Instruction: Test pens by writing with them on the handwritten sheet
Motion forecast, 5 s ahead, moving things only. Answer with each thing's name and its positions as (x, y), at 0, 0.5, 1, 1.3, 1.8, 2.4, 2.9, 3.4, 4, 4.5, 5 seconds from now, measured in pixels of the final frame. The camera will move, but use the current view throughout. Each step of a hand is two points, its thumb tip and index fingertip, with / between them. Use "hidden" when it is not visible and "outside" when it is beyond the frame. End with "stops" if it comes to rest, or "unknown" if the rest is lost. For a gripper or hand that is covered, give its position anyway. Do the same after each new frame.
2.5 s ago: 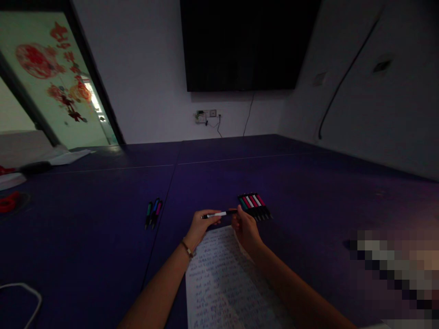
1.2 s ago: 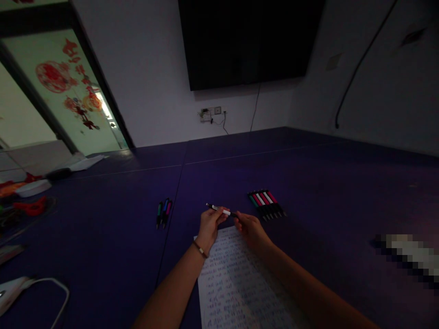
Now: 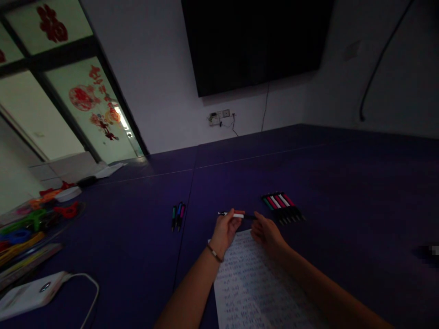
left hand: (234, 210)/(238, 214) (231, 208)/(236, 215) (239, 216)/(237, 210) (236, 211)/(239, 214) (235, 211)/(238, 213) (238, 213)/(240, 211) (241, 215)/(242, 211) (238, 213)/(237, 205) stops

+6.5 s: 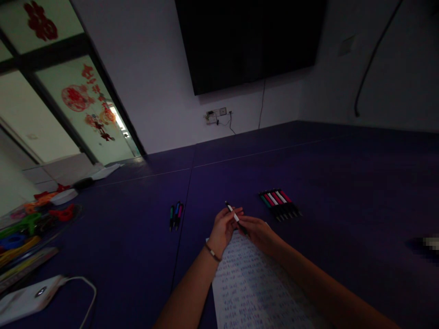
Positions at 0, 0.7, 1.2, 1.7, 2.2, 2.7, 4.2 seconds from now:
white pen with black grip: (237, 218) (236, 219) (237, 219) (235, 214) (251, 216) stops
left hand: (235, 212)/(234, 208) (234, 212)/(233, 206) (233, 211)/(232, 207) (229, 209)/(229, 205) (250, 224)/(247, 219) (250, 221)/(247, 221) (248, 221)/(247, 217)
right hand: (239, 222)/(235, 219) (240, 223)/(236, 218) (239, 223)/(235, 218) (243, 215)/(241, 218) (265, 201)/(259, 208) (261, 204)/(255, 212) (259, 204)/(256, 213)

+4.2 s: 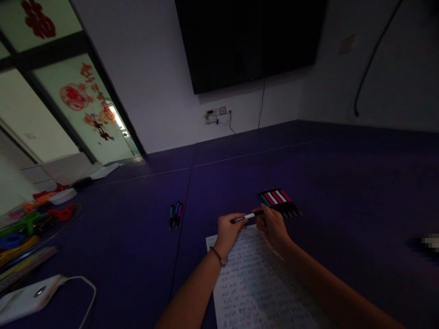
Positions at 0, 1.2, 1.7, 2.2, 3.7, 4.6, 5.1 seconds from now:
white pen with black grip: (249, 217) (249, 215) (245, 220) (249, 216) (246, 217) (239, 215) (235, 216)
left hand: (248, 220)/(247, 217) (246, 219)/(246, 214) (242, 219)/(242, 228) (246, 222)/(249, 217) (242, 224)/(244, 218) (235, 213)/(234, 216) (232, 220)/(232, 215)
right hand: (259, 203)/(256, 212) (258, 205)/(256, 214) (255, 207)/(252, 218) (259, 203)/(255, 214) (254, 206)/(266, 223) (248, 207)/(254, 220) (248, 207)/(254, 225)

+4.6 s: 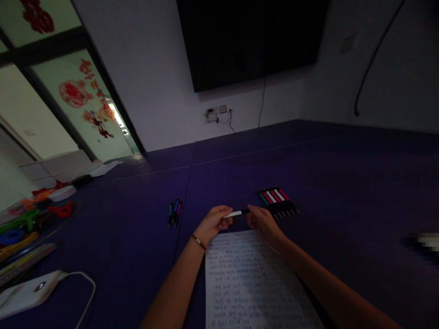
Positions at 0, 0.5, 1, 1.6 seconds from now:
white pen with black grip: (237, 213) (233, 214) (229, 212) (228, 211)
left hand: (234, 211)/(233, 214) (231, 218)/(231, 213) (223, 207)/(224, 213) (223, 207)/(223, 211)

